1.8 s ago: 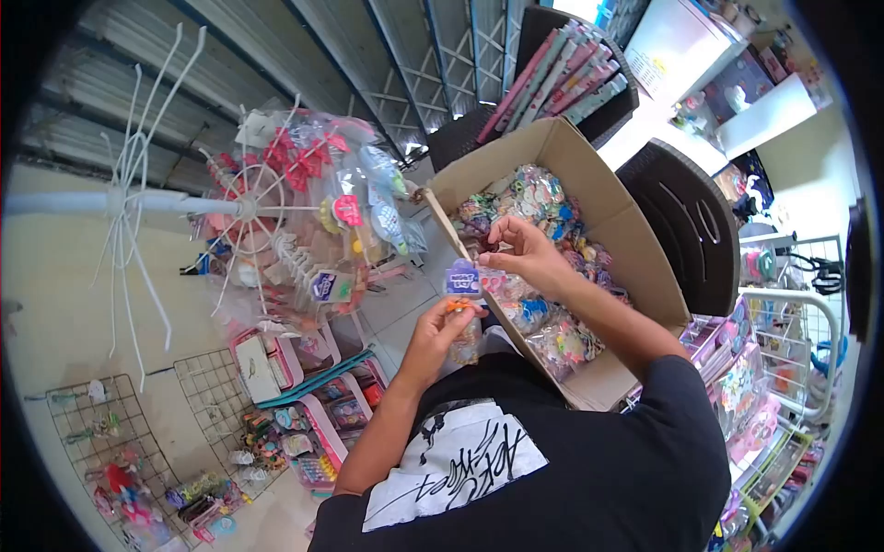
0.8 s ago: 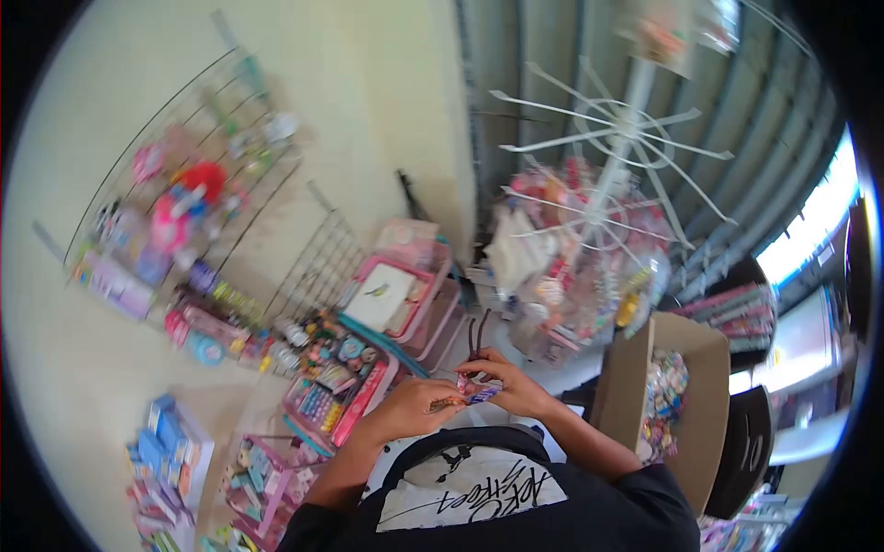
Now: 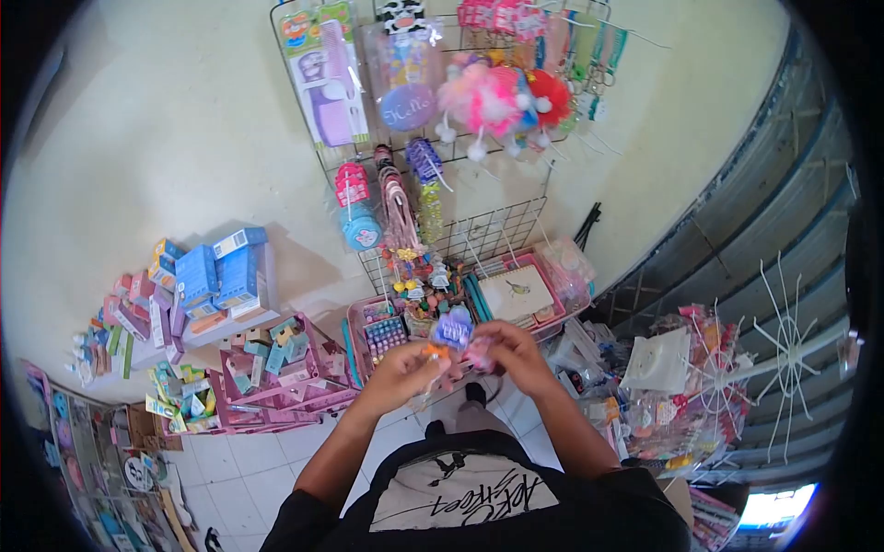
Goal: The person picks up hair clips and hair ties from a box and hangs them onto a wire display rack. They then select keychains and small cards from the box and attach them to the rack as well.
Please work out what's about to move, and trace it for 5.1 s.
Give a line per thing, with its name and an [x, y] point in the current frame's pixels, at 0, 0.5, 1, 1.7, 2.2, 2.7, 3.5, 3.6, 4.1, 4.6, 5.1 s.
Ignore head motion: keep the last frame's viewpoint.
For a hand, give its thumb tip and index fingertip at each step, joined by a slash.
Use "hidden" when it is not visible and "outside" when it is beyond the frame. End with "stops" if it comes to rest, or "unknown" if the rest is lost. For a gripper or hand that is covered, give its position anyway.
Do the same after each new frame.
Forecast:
small hair-band bottle with purple tag: [442, 351] [450, 239] [443, 226] [432, 206] stops
brown hair tie with pink tag: [481, 356] [476, 240] [475, 242] [473, 244] [504, 220] [495, 211] [454, 155] [454, 163] hidden hidden hidden
left hand: [445, 361]/[455, 358] [462, 242]/[468, 243] [465, 274]/[457, 256] [475, 271]/[473, 265] [477, 251]/[475, 244] [427, 331]/[426, 325] [408, 348]/[407, 342] [403, 359]/[403, 352] [498, 425]/[500, 412] [610, 530]/[617, 522] [624, 539]/[635, 534]
right hand: [484, 346]/[474, 337] [468, 215]/[465, 224] [452, 196]/[451, 200] [482, 239]/[489, 221] [511, 216]/[508, 216] [501, 198]/[500, 197] [458, 153]/[463, 148] [464, 160]/[467, 156] [526, 411]/[525, 398] outside/[677, 543] outside

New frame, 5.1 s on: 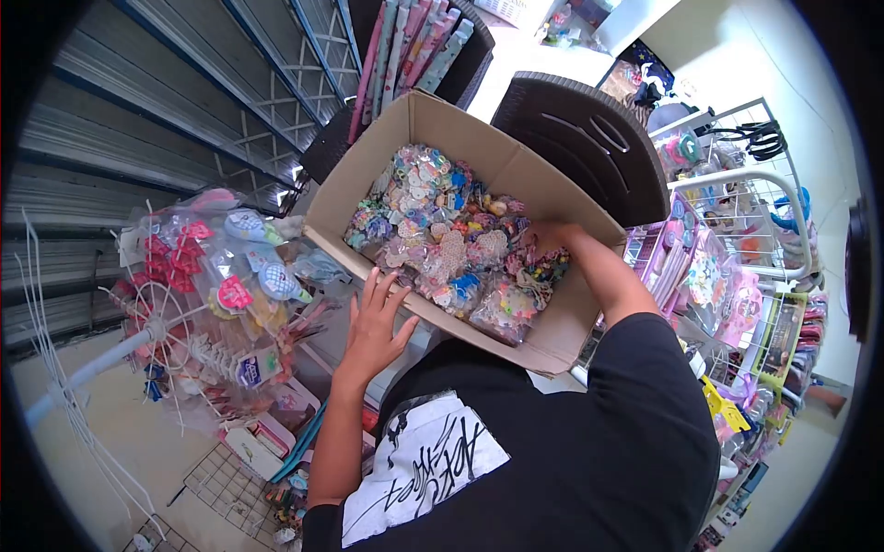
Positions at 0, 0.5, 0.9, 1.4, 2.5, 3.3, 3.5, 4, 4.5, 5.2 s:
blue hair tie with pink tag: hidden [512, 254] [456, 261] [419, 282] [336, 374] outside outside outside outside outside
pink and grey hair tie with pink tag: hidden hidden hidden hidden [459, 218] [293, 547] hidden hidden hidden outside
left hand: [414, 322]/[407, 291] [434, 295]/[427, 272] [460, 282]/[459, 282] [426, 292]/[433, 288] [326, 367]/[355, 345] outside/[277, 551] outside outside outside outside
right hand: [538, 258]/[531, 247] [522, 265]/[527, 251] [484, 235]/[480, 235] [542, 256]/[537, 250] [473, 220]/[452, 193] [272, 551]/[275, 546] outside outside outside outside

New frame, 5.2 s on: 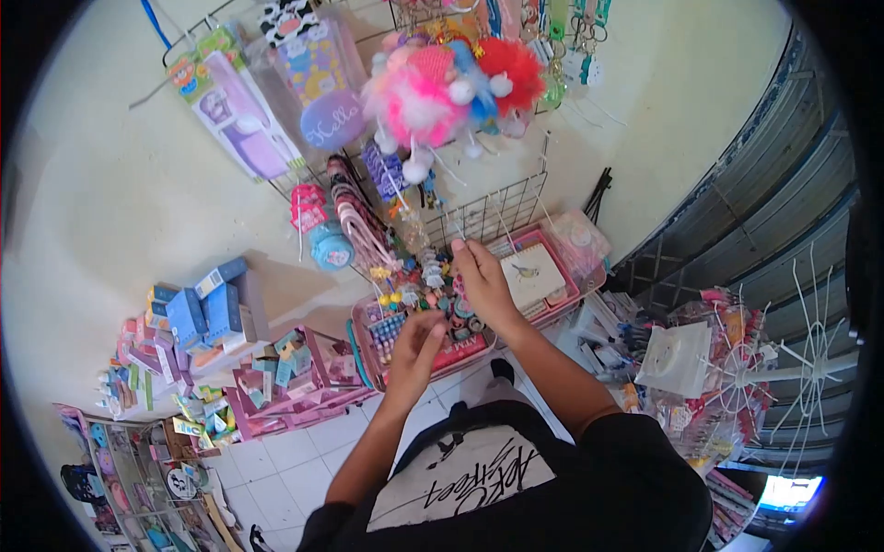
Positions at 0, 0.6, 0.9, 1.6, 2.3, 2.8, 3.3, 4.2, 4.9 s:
pink and grey hair tie with pink tag: [461, 269] [465, 291] [470, 214] [476, 209] [473, 212] [470, 216] [467, 214] [471, 209] [448, 184]
left hand: [442, 329]/[441, 318] [442, 300]/[440, 288] [432, 328]/[429, 310] [410, 348]/[405, 336] [415, 353]/[409, 341] [410, 362]/[406, 351] [416, 366]/[411, 356] [420, 365]/[416, 356] [424, 366]/[420, 356]
right hand: [457, 247]/[461, 270] [475, 288]/[470, 283] [485, 202]/[478, 201] [483, 187]/[482, 194] [476, 188]/[476, 195] [476, 194]/[477, 200] [472, 195]/[472, 198] [483, 191]/[482, 197] [437, 162]/[437, 157]

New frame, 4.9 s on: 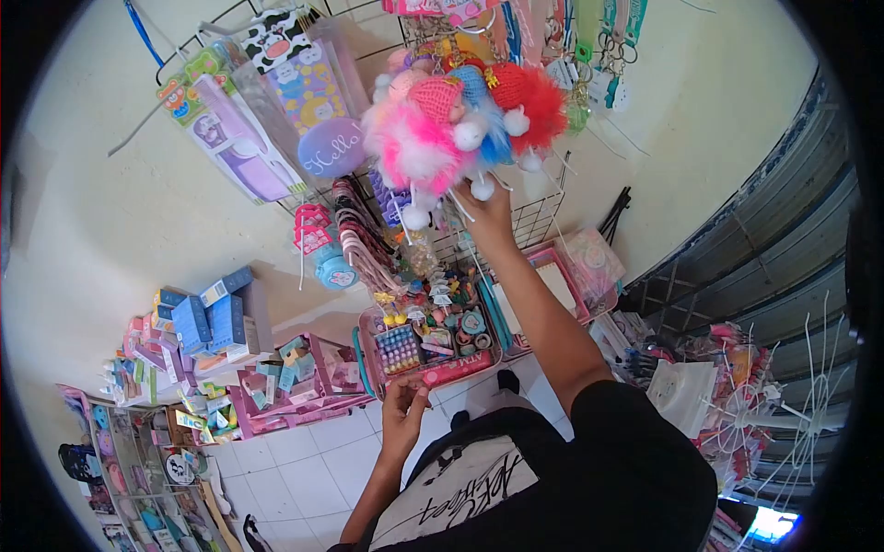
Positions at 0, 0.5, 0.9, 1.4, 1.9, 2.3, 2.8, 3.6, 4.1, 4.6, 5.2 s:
pink and grey hair tie with pink tag: [459, 210] hidden hidden hidden hidden hidden hidden hidden hidden [438, 210] [438, 210]
pastel beaded hair tie with pink tag: hidden hidden hidden hidden hidden outside outside outside [650, 528] [503, 431] [428, 408]
yellow-charm hair tie with pink tag: hidden hidden hidden hidden hidden hidden hidden outside outside [554, 450] [475, 252]
left hand: [424, 390]/[421, 379] [460, 416]/[462, 403] [562, 504]/[573, 490] outside outside outside outside outside [654, 533]/[649, 535] [500, 443]/[506, 436] [426, 412]/[425, 409]
right hand: [448, 186]/[448, 180] [495, 324]/[492, 320] [581, 547]/[584, 540] outside outside outside outside outside outside [560, 448]/[557, 434] [489, 242]/[474, 244]

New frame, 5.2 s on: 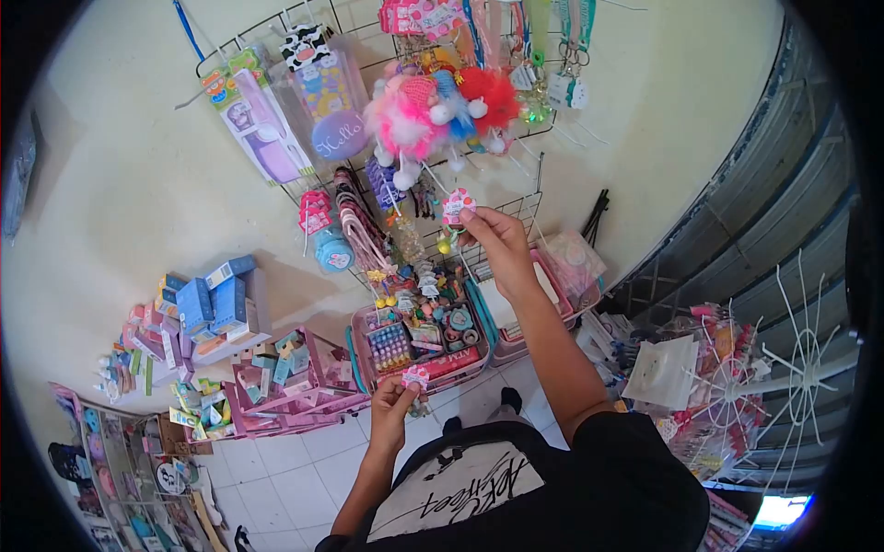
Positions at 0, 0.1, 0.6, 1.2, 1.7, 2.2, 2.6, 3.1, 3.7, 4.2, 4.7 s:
pastel beaded hair tie with pink tag: [417, 385] [420, 383] [425, 380] [423, 386] [426, 332] [465, 248] [459, 229] [444, 211] [430, 211] stops
yellow-charm hair tie with pink tag: [453, 219] [454, 222] [454, 223] [430, 194] [424, 207] [424, 207] [424, 207] hidden hidden hidden hidden
left hand: [415, 387]/[414, 384] [419, 384]/[417, 380] [423, 381]/[420, 379] [419, 385]/[422, 384] [416, 343]/[424, 337] [428, 343]/[422, 319] [405, 369]/[398, 357] [395, 372]/[390, 362] [430, 396]/[431, 386] [564, 505]/[572, 497] outside
right hand: [465, 215]/[453, 220] [462, 219]/[451, 222] [460, 214]/[450, 220] [427, 172]/[423, 176] [433, 337]/[428, 327] [475, 241]/[465, 240] [462, 210]/[454, 211] [445, 186]/[438, 189] [472, 297]/[475, 284] outside/[594, 549] outside

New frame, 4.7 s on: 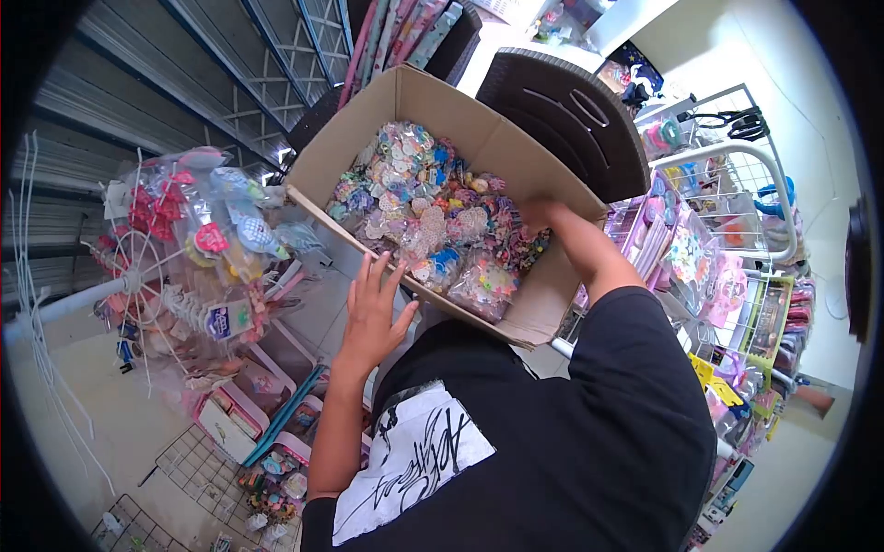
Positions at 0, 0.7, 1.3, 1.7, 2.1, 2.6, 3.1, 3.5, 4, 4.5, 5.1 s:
purple and blue hair tie with pink tag: hidden [432, 259] [358, 305] [349, 326] [326, 389] [299, 508] [326, 533] [305, 528] [299, 530] outside outside
green-yellow beaded hair tie with pink tag: hidden hidden [531, 242] [523, 245] [360, 325] [263, 499] outside outside outside outside outside
left hand: [411, 305]/[403, 268] [447, 265]/[435, 245] [362, 306]/[375, 313] [345, 323]/[361, 323] [320, 392]/[330, 385] [305, 513]/[306, 506] [329, 536]/[327, 532] [308, 531]/[306, 527] [304, 532]/[302, 530] outside outside
right hand: [530, 234]/[529, 224] [446, 240]/[440, 240] [528, 235]/[527, 226] [528, 242]/[528, 237] [369, 319]/[374, 314] [259, 489]/[266, 486] outside outside outside outside outside

